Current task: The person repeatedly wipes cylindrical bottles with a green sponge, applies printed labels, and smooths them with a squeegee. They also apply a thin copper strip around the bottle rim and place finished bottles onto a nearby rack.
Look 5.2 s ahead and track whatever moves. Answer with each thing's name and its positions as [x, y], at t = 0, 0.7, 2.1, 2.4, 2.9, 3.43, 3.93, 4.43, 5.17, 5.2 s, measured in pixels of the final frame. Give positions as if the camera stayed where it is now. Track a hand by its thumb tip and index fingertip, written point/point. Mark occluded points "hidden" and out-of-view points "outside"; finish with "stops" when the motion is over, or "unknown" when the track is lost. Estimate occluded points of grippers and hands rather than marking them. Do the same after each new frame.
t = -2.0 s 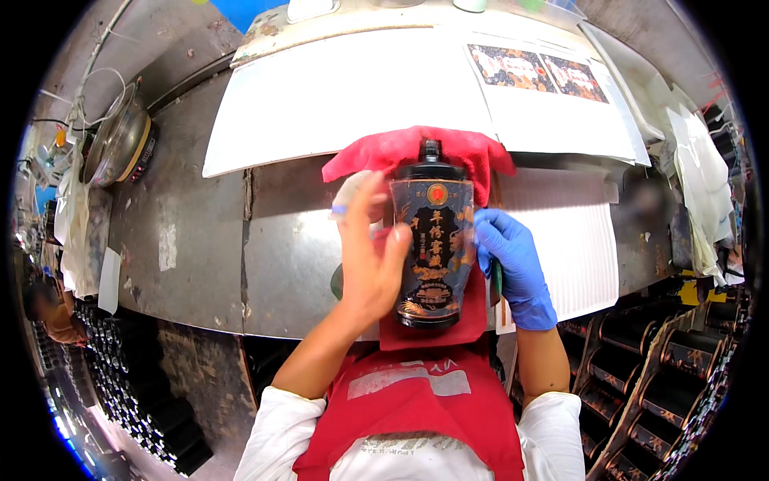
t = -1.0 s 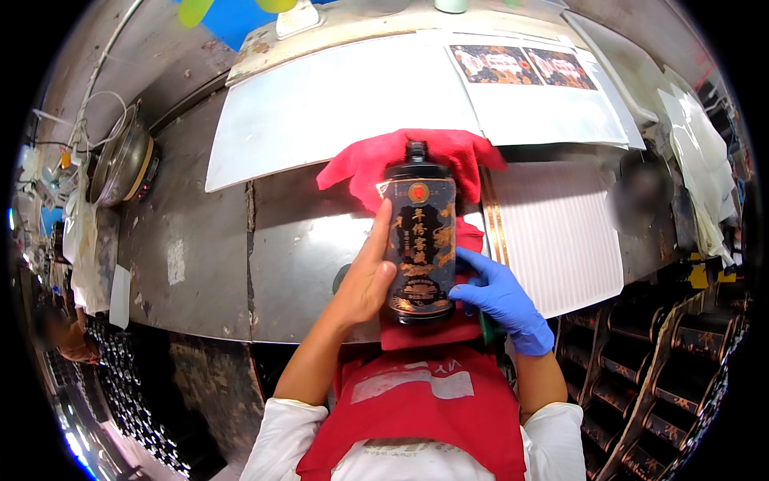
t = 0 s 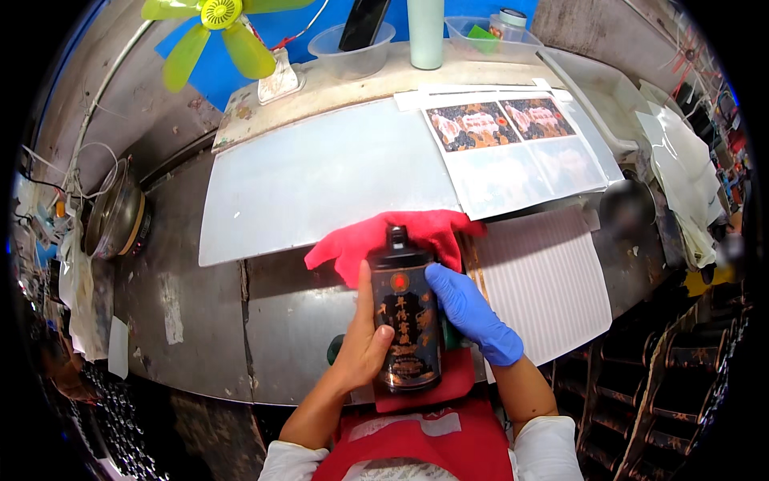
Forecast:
large green squeegee: hidden hidden [441, 301] [464, 290] [449, 317] [425, 328] [460, 308] [432, 404] [432, 231] [423, 259]
small rounded green squeegee: [335, 350] [335, 350] [383, 307] [377, 305] [374, 333] [390, 353] [372, 347] [332, 346] stops
left hand: [392, 325]/[360, 268] [415, 377]/[369, 305] [384, 296]/[360, 282] [368, 288]/[356, 281] [379, 320]/[361, 308] [396, 345]/[374, 332] [372, 335]/[356, 327] [353, 352]/[324, 326] [388, 366]/[395, 345] [389, 366]/[394, 345]
right hand: [432, 269]/[416, 273] [458, 288]/[438, 299] [439, 294]/[448, 258] [467, 273]/[464, 255] [452, 307]/[460, 278] [437, 327]/[444, 294] [464, 299]/[468, 277] [451, 405]/[441, 406] [428, 248]/[425, 234] [428, 271]/[421, 262]

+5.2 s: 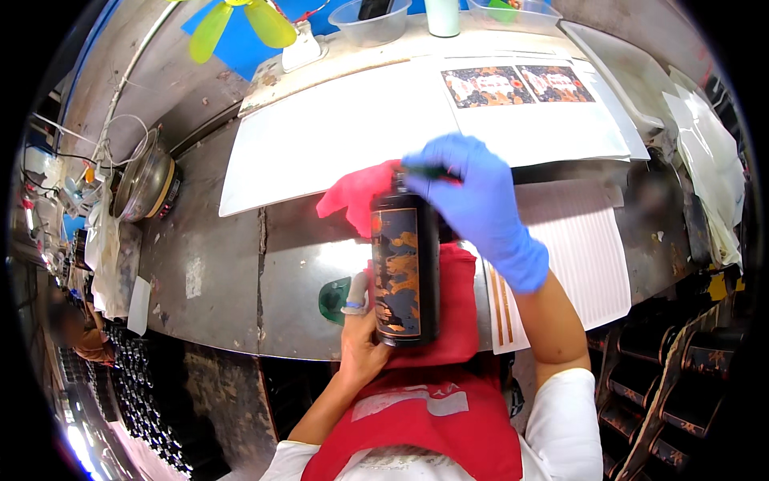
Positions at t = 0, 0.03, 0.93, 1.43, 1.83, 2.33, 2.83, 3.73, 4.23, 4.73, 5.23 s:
black and gold printed label: [395, 272] [395, 272] [418, 270] [422, 270] [416, 266] [416, 269] [405, 257] stops
large green squeegee: [430, 174] [420, 201] [454, 237] [418, 200] [526, 362] [509, 388] [555, 397] [588, 373] [583, 252] [581, 242] [587, 245]
thin copper strip: [505, 301] [505, 301] [505, 301] [505, 301] [505, 301] [505, 301] [487, 309] [288, 351] [398, 192] [411, 175] [407, 175]
left hand: [390, 322]/[398, 300] [391, 323]/[398, 300] [412, 331]/[380, 284] [415, 331]/[383, 286] [409, 328]/[377, 287] [405, 332]/[373, 288] [387, 338]/[366, 301] [453, 362]/[462, 337] [363, 225]/[362, 225] [380, 215]/[375, 213] [381, 216]/[374, 213]
right hand: [426, 192]/[423, 176] [425, 214]/[417, 202] [446, 263]/[449, 246] [425, 218]/[410, 199] [538, 351]/[532, 351] [513, 350]/[519, 343] [553, 341]/[532, 347] [525, 318]/[521, 310] [544, 200]/[546, 209] [546, 194]/[551, 206] [555, 200]/[559, 210]

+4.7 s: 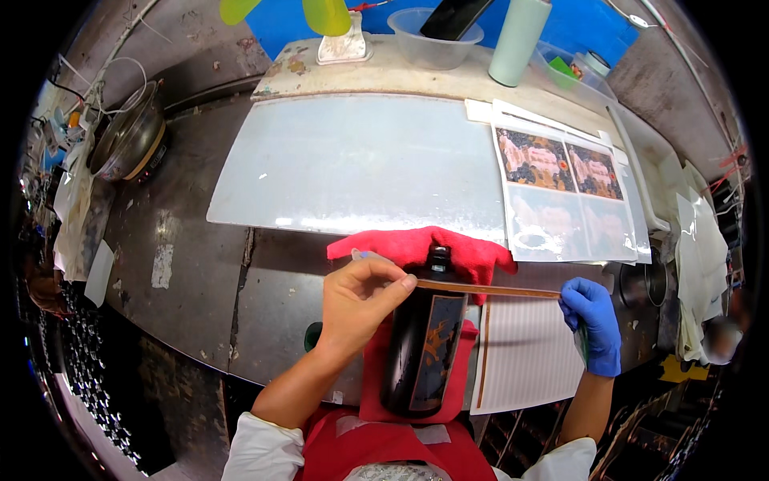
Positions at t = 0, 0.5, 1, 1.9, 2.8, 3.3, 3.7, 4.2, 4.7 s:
black and gold printed label: [439, 349] [439, 349] [439, 349] [408, 347] hidden hidden hidden [456, 352] hidden
large green squeegee: [582, 343] [585, 346] [582, 345] [545, 343] [509, 347] [490, 351] [490, 353] [520, 337] [526, 328]
thin copper strip: [488, 290] [487, 292] [486, 293] [458, 287] [439, 285] [431, 284] [433, 285] [445, 285] [444, 289]
left hand: [409, 283]/[404, 279] [410, 284]/[403, 279] [416, 276]/[397, 276] [398, 417]/[373, 342] [438, 417]/[443, 378] [438, 420]/[443, 371] [436, 430]/[437, 371] [430, 356]/[391, 279] [460, 409]/[477, 357]
right hand: [565, 292]/[565, 302] [570, 298]/[570, 307] [568, 292]/[566, 303] [524, 294]/[521, 300] [476, 288]/[474, 294] [460, 288]/[462, 293] [460, 287]/[462, 292] [526, 303]/[511, 307] [523, 316]/[535, 283]

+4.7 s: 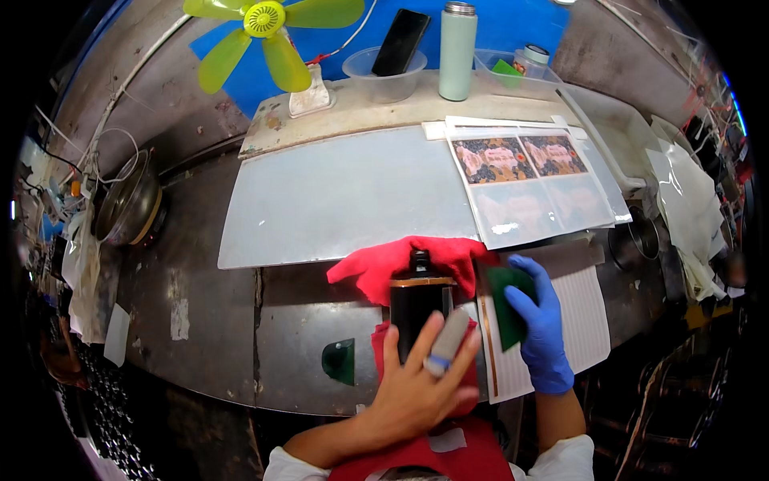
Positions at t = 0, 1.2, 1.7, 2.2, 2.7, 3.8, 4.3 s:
black and gold printed label: hidden [393, 329] [417, 335] [441, 341] [423, 339] [445, 338] [445, 338]
large green squeegee: [511, 305] [476, 299] [474, 302] [472, 299] [532, 373] [577, 455] [567, 387]
thin copper strip: [490, 343] [490, 343] [490, 343] [490, 343] [490, 343] [494, 430] [480, 385]
left hand: [470, 393]/[472, 340] [437, 423]/[414, 377] [434, 416]/[404, 366] [432, 419]/[387, 355] [413, 397]/[373, 344] [448, 449]/[435, 445] [414, 409]/[408, 411]
right hand: [504, 294]/[509, 264] [472, 288]/[479, 265] [473, 289]/[481, 267] [468, 286]/[475, 263] [547, 344]/[537, 355] [554, 417]/[558, 414] [548, 359]/[549, 362]

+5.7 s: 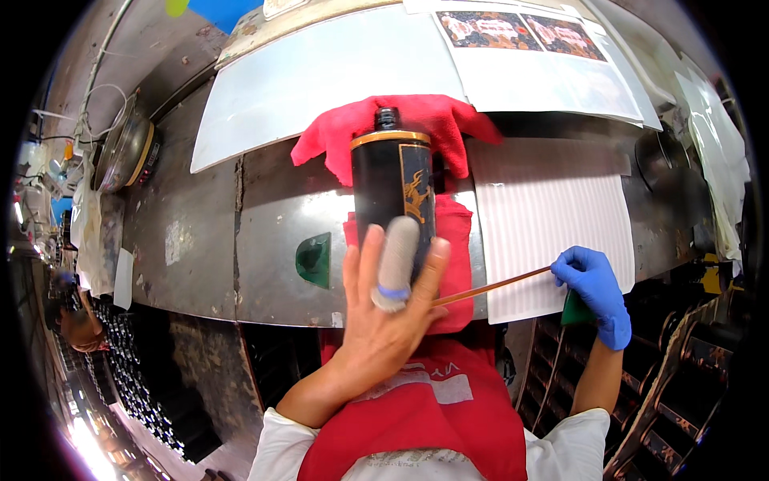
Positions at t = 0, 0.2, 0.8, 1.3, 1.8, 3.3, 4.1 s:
black and gold printed label: [416, 204] [390, 224] [355, 187] hidden hidden hidden [366, 224]
large green squeegee: [576, 308] [553, 325] [506, 345] [491, 352] [455, 355] [434, 335] [458, 320]
thin copper strip: [487, 289] [444, 305] [418, 314] [411, 313] [388, 311] [422, 306] [396, 310]
left hand: [433, 309]/[424, 240] [407, 317]/[347, 234] [407, 317]/[373, 246] [411, 313]/[397, 243] [414, 327]/[344, 234] [403, 296]/[416, 226] [396, 293]/[341, 221]
right hand: [556, 268]/[558, 272] [526, 284]/[529, 287] [474, 303]/[477, 305] [453, 311]/[459, 310] [418, 312]/[427, 309] [442, 329]/[455, 296] [461, 310]/[475, 285]

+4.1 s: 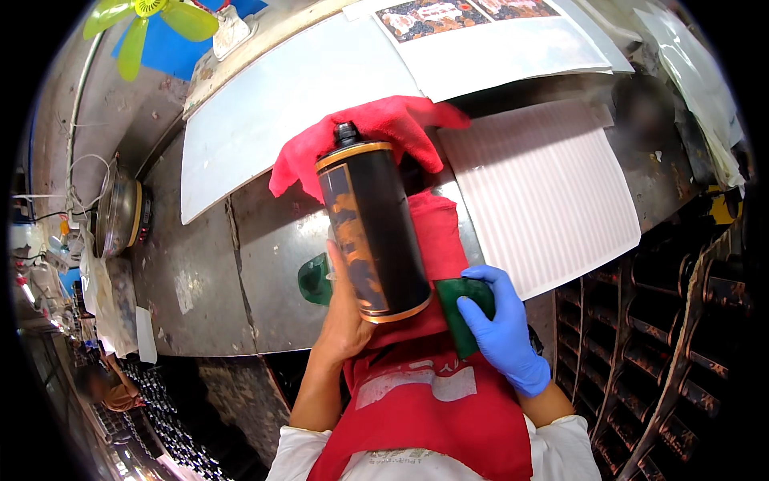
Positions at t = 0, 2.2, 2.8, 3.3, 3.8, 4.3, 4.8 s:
black cylindrical bottle: [373, 226] [354, 225] [385, 347] hidden outside hidden hidden
large green squeegee: [464, 311] [409, 150] [442, 271] outside hidden [607, 479] hidden
thin copper strip: [354, 150] [340, 154] [364, 280] outside hidden hidden hidden
left hand: [398, 297]/[330, 239] [425, 353]/[447, 333] [224, 329]/[219, 305] [401, 313]/[428, 325] [445, 274]/[471, 279] [484, 408]/[543, 364] [357, 460]/[424, 456]
right hand: [465, 301]/[474, 273] [355, 114]/[371, 115] [367, 246]/[397, 221] unknown

